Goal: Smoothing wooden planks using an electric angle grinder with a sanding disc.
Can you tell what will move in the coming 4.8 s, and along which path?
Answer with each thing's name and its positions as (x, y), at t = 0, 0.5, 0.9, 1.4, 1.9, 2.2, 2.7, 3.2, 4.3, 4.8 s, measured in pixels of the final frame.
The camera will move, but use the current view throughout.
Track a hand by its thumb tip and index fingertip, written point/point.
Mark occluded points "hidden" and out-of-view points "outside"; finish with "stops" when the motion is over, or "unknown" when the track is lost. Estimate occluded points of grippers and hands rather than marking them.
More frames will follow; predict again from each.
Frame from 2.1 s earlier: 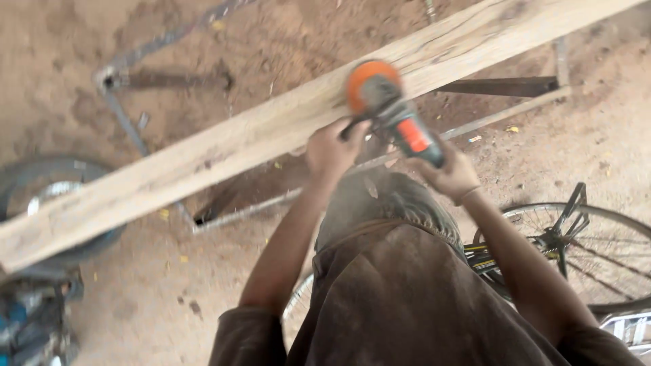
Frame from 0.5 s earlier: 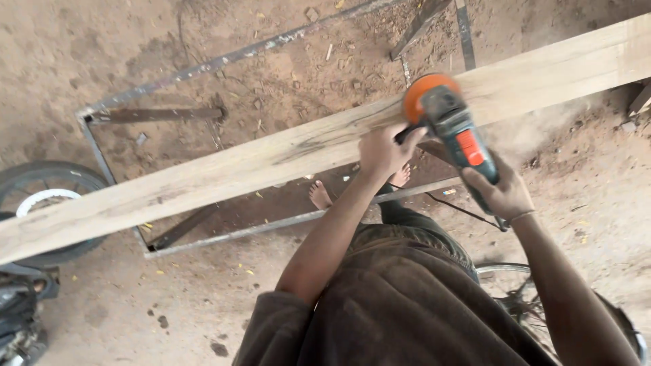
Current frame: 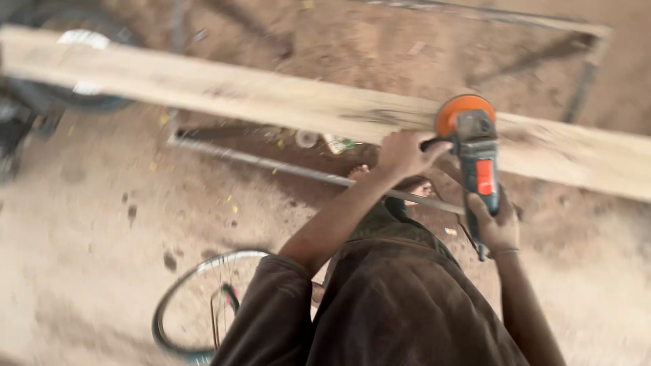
angle grinder with orange sanding disc: (476, 153) (261, 119) (321, 143) (494, 177) (608, 206) (565, 182) (593, 173) (623, 194) (534, 166) (638, 233)
left hand: (451, 150)/(440, 143) (235, 131)/(234, 126) (291, 152)/(286, 147) (464, 177)/(453, 171) (591, 199)/(571, 193) (549, 177)/(537, 169) (570, 157)/(549, 148) (614, 174)/(588, 160) (528, 152)/(518, 140) (631, 214)/(609, 199)
right hand: (472, 197)/(489, 182) (275, 164)/(291, 131) (339, 187)/(359, 154) (495, 228)/(513, 200) (593, 254)/(599, 236) (547, 230)/(562, 209) (580, 221)/(590, 203) (609, 235)/(609, 226) (512, 211)/(537, 196) (608, 269)/(601, 259)

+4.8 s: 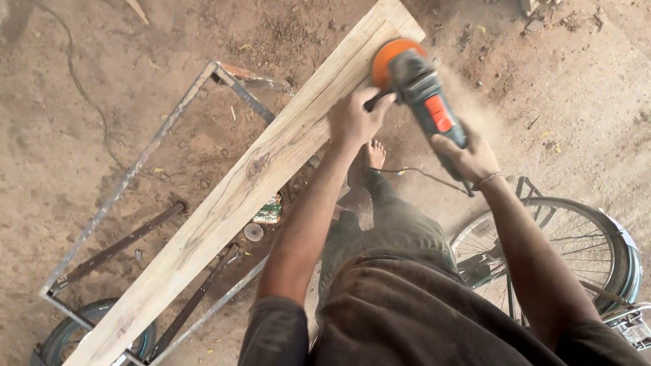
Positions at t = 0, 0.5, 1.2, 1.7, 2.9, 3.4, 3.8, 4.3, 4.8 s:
angle grinder with orange sanding disc: (422, 94) (345, 138) (229, 206) (354, 117) (387, 111) (396, 106) (256, 217) (251, 242) (343, 153)
left hand: (391, 99)/(378, 99) (316, 148)/(305, 145) (212, 222)/(209, 216) (326, 136)/(322, 138) (360, 131)/(354, 125) (369, 124)/(365, 126) (244, 240)/(243, 233) (234, 266)/(229, 262) (315, 175)/(318, 168)
right hand: (433, 140)/(445, 121) (364, 178)/(375, 151) (260, 230)/(268, 192) (385, 157)/(398, 122) (422, 146)/(430, 110) (427, 140)/(428, 121) (288, 239)/(290, 203) (289, 261)/(289, 222) (378, 187)/(386, 160)

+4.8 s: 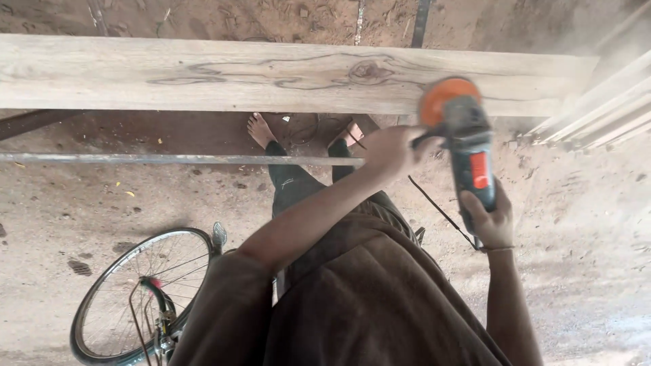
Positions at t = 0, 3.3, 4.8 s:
angle grinder with orange sanding disc: (469, 144) hidden outside
long wooden plank with mortises: (163, 74) (25, 138) (51, 147)
left hand: (440, 141)/(432, 136) (38, 212)/(27, 188) outside

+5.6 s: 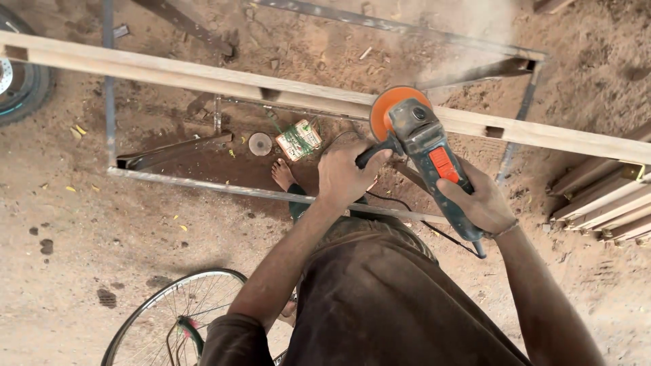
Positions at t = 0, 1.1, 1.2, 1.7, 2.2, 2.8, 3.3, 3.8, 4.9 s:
angle grinder with orange sanding disc: (425, 142) (448, 139) (473, 147) (570, 155) (631, 164) outside (430, 134) (253, 136) outside
left hand: (391, 153)/(375, 155) (417, 144)/(401, 143) (443, 148)/(425, 148) (547, 152)/(519, 154) (615, 156)/(581, 155) outside/(627, 162) (400, 148)/(380, 141) (214, 167)/(198, 153) outside
right hand: (439, 184)/(444, 159) (457, 181)/(461, 156) (479, 188)/(485, 162) (573, 196)/(575, 172) (631, 200)/(624, 186) (630, 221)/(621, 214) (446, 185)/(450, 144) (300, 191)/(294, 129) (54, 236)/(6, 158)

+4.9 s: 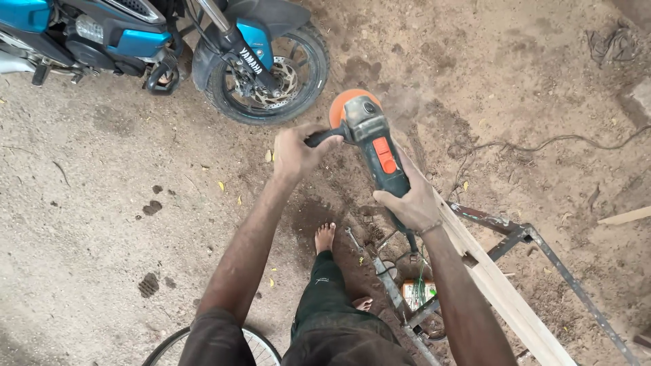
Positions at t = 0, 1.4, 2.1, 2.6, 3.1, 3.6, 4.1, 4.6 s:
angle grinder with orange sanding disc: (373, 137) (573, 353) (563, 355) outside outside outside outside outside
long wooden plank with mortises: (509, 305) (509, 305) (509, 305) (509, 305) (509, 305) (509, 305) outside (565, 352)
left hand: (339, 143)/(330, 130) (557, 332)/(550, 317) (553, 340)/(552, 322) outside outside (550, 322)/(570, 304) (618, 328)/(581, 303) (549, 288)/(517, 267)
right hand: (379, 198)/(399, 147) outside outside outside outside outside outside outside

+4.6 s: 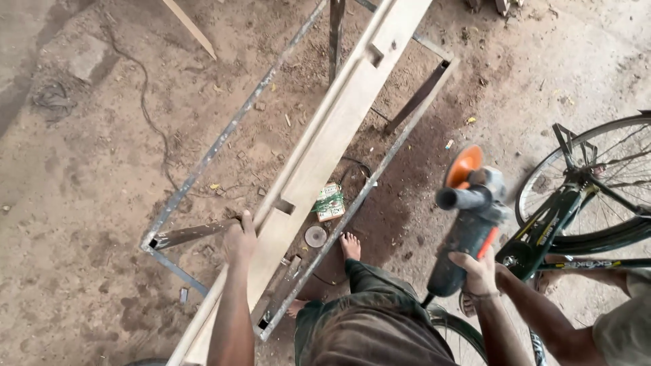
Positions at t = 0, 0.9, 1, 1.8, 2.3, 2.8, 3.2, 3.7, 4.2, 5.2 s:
angle grinder with orange sanding disc: (474, 222) (455, 220) (456, 217) (430, 192) (423, 191) (430, 190) (398, 196) (333, 248) (299, 250) (258, 286)
long wooden plank with mortises: (287, 208) (289, 192) (294, 195) (295, 205) (293, 218) (312, 187) stops
left hand: (246, 213)/(246, 231) (277, 179)/(267, 192) (283, 178)/(273, 193) (250, 241)/(237, 245) (252, 250)/(245, 263) (293, 155)/(315, 162) (300, 35)/(350, 16) (312, 286)/(299, 301) (287, 282)/(285, 296) (248, 318)/(249, 319)
right hand: (455, 257)/(454, 235) (440, 261)/(445, 242) (439, 258)/(444, 240) (424, 239)/(425, 215) (422, 240)/(421, 209) (423, 231)/(422, 213) (397, 235)/(397, 215) (365, 269)/(357, 247) (333, 274)/(319, 238) (293, 292)/(280, 266)

